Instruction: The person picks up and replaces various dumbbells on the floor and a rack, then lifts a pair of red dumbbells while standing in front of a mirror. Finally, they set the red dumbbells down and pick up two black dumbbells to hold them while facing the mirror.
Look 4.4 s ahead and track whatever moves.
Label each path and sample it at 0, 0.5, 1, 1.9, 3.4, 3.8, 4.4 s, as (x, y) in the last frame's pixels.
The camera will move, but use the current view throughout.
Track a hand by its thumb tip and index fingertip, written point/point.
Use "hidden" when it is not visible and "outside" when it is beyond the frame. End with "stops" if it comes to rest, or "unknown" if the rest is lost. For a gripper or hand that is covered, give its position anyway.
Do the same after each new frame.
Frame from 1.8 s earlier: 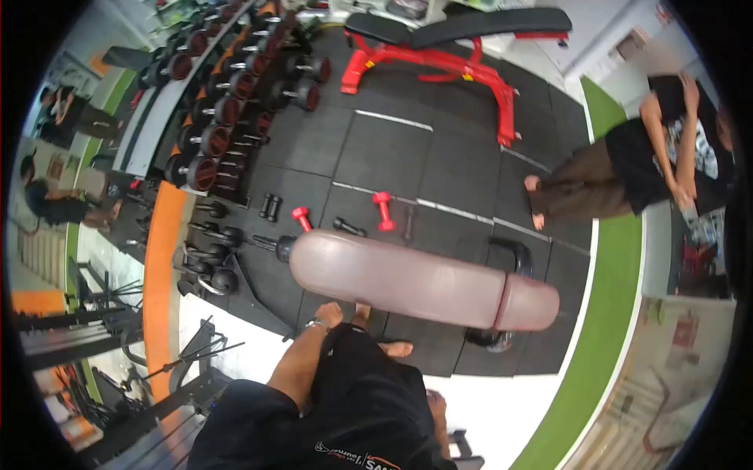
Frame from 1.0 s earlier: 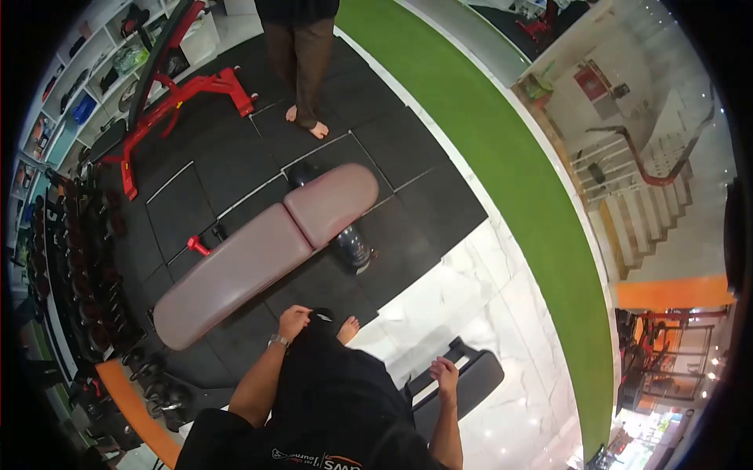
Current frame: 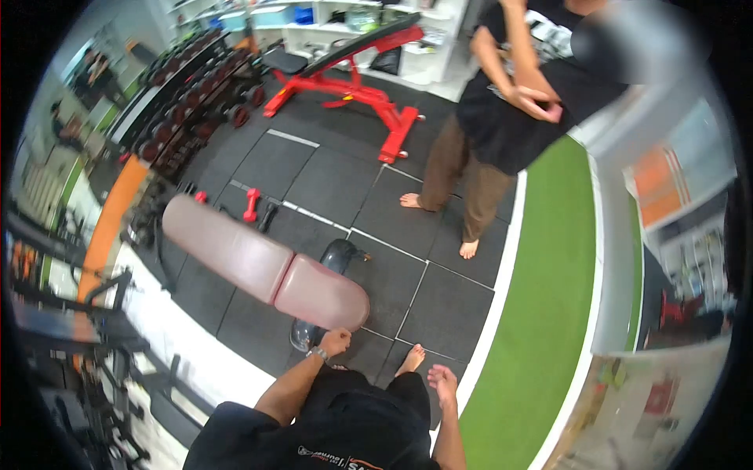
small black hex dumbbell: (190, 193) (190, 193) (190, 193) (190, 193) (190, 193) (190, 193) (202, 184)
left hand: (348, 341)/(349, 339) (357, 304)/(357, 307) (304, 186)/(306, 190) (217, 117)/(218, 122) (178, 135)/(182, 139) (199, 137)/(201, 139) (192, 147)/(194, 150)
right hand: (436, 375)/(433, 368) (415, 244)/(410, 244) (346, 140)/(344, 143) (226, 83)/(225, 87) (165, 139)/(166, 144) (178, 166)/(178, 170) (205, 180)/(201, 181)

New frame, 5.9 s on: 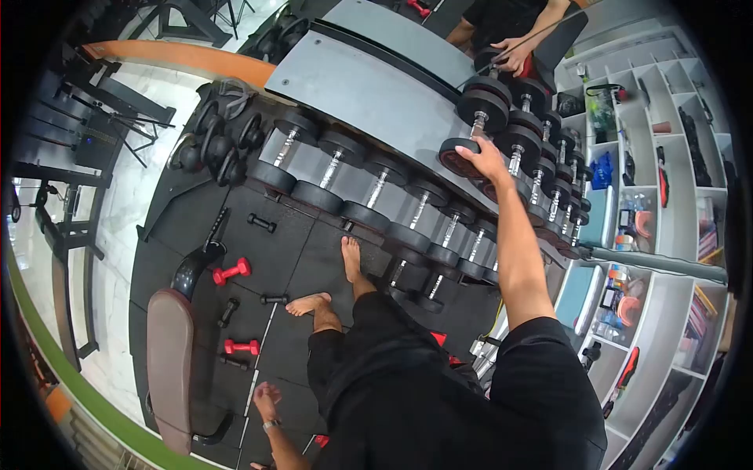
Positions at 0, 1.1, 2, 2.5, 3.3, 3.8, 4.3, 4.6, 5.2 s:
7.5 kg round black dumbbell: (475, 130) (475, 130) (475, 130) (476, 135) (453, 168) (358, 339) (371, 411) (367, 433) (292, 446)
7.5 kg round black dumbbell: (513, 164) (513, 164) (513, 164) (513, 164) (508, 164) (500, 167) (417, 255) (354, 339) (275, 399)
left hand: (265, 384)/(267, 383) (307, 389)/(308, 390) (460, 127)/(456, 127) (482, 136)/(479, 138) (466, 166)/(459, 171) (365, 322)/(366, 331) (376, 400)/(382, 407) (367, 427)/(372, 430) (292, 441)/(293, 443)
right hand: (461, 149)/(472, 137) (522, 197)/(525, 181) (498, 144)/(491, 147) (498, 137)/(486, 144) (503, 150)/(511, 157) (488, 156)/(501, 161) (398, 263)/(400, 263) (341, 354)/(331, 350) (267, 407)/(262, 404)

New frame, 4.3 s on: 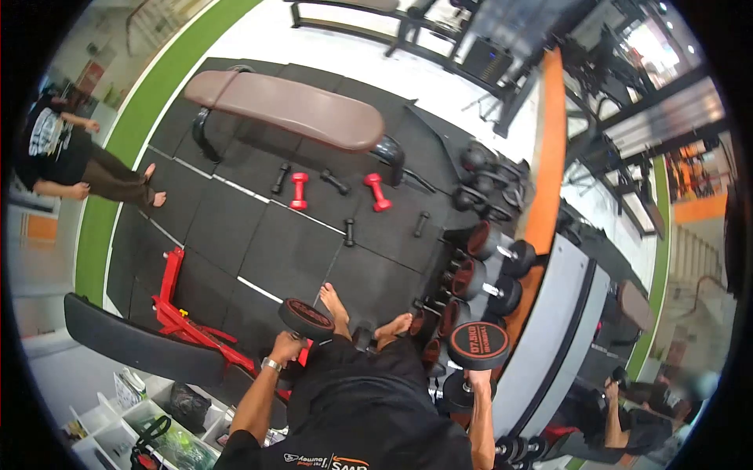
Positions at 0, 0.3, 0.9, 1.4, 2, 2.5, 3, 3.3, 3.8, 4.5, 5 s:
7.5 kg round black dumbbell: (293, 338) (251, 330) (223, 235) (241, 233) (253, 232) stops
7.5 kg round black dumbbell: (473, 367) (410, 327) (299, 236) (286, 242) stops
left hand: (305, 344)/(298, 350) (259, 330)/(254, 335) (230, 235)/(227, 236) (247, 229)/(242, 231) (259, 230)/(257, 232) (247, 231)/(248, 231) (211, 201)/(212, 205) (197, 216)/(198, 220) (287, 291)/(289, 292) (339, 363)/(338, 363) (426, 455)/(424, 452)
right hand: (468, 353)/(467, 355) (386, 313)/(386, 303) (287, 219)/(289, 214) (282, 229)/(279, 232) (290, 234)/(291, 239) (270, 238)/(279, 234) (262, 275)/(267, 273) (267, 338)/(269, 334) (278, 371)/(283, 367) outside outside

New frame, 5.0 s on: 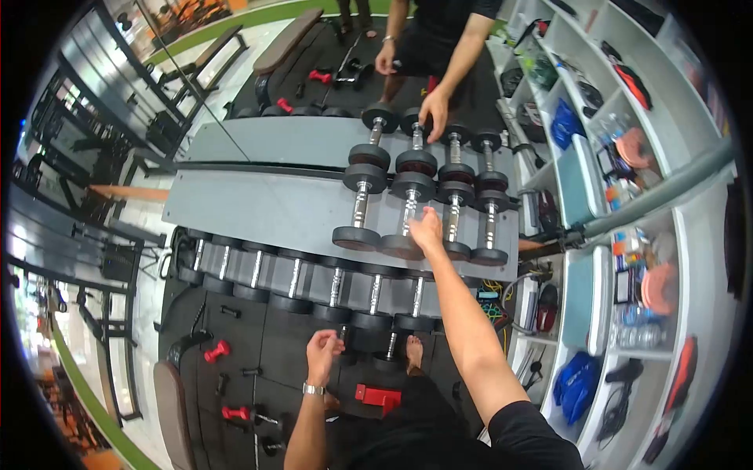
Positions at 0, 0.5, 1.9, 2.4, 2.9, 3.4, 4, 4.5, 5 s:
5 kg round black dumbbell: (360, 208) (361, 204) (355, 214) (315, 343) (284, 438) (240, 467) (220, 424) (239, 395) (242, 395)
5 kg round black dumbbell: (409, 215) (409, 212) (410, 220) (403, 235) (294, 368) (206, 415) (210, 377) (253, 363) (259, 363)
left hand: (331, 333)/(333, 332) (361, 202)/(352, 201) (364, 207)/(360, 213) (321, 331)/(321, 340) (281, 428)/(285, 436) (233, 459)/(237, 464) (216, 418)/(217, 421) (236, 391)/(237, 392) (233, 406)/(230, 408)
right hand: (412, 220)/(424, 212) (398, 206)/(400, 211) (400, 208)/(400, 212) (386, 232)/(398, 234) (284, 377)/(287, 372) (207, 422)/(208, 421) (207, 377)/(208, 377) (252, 364)/(253, 363) (258, 363)/(260, 359)

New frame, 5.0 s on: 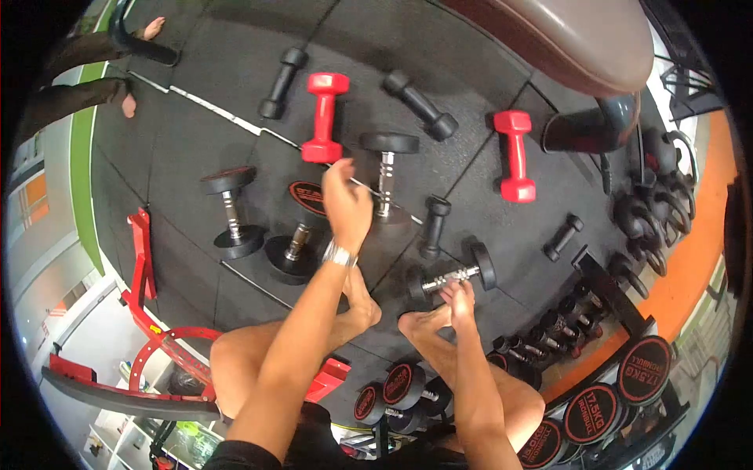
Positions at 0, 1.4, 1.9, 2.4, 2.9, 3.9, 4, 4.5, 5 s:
left hand: (355, 189)/(346, 167) (292, 294)/(289, 286) outside outside outside outside outside outside outside
right hand: (451, 281)/(455, 276) (455, 347)/(456, 333) outside outside outside outside outside outside outside

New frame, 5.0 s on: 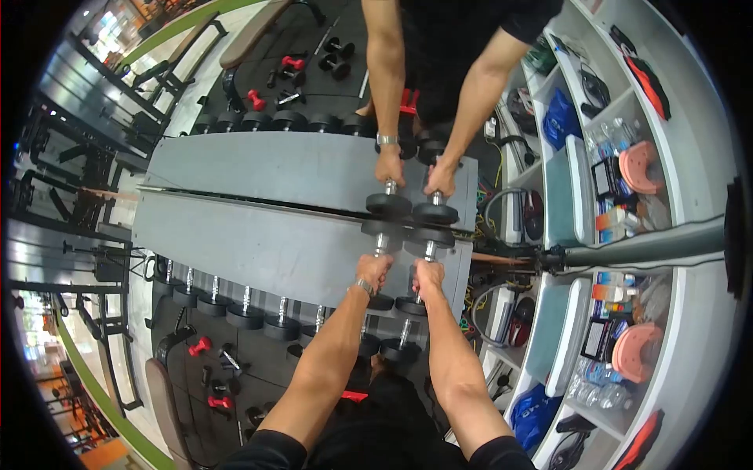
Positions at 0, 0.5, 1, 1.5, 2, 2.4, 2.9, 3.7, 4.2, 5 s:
2.5 kg round black dumbbell: (378, 263) (300, 371) (251, 467) outside outside outside (218, 460) (231, 427) (229, 426) (208, 432)
2.5 kg round black dumbbell: (425, 270) (414, 289) (283, 398) (189, 453) (166, 440) (167, 441) (206, 434) (204, 394) (209, 381) (191, 386)
left hand: (392, 261)/(387, 267) (317, 373)/(312, 380) (255, 461)/(258, 467) outside outside outside (224, 452)/(226, 454) (233, 422)/(234, 423) (233, 422)/(236, 426) (233, 442)/(235, 441)
right hand: (415, 262)/(416, 268) (407, 270)/(414, 276) (291, 384)/(294, 383) (194, 433)/(191, 427) (178, 428)/(174, 422) (179, 430)/(179, 429) (219, 423)/(219, 422) (210, 381)/(211, 379) (212, 368)/(213, 367) (222, 406)/(221, 403)

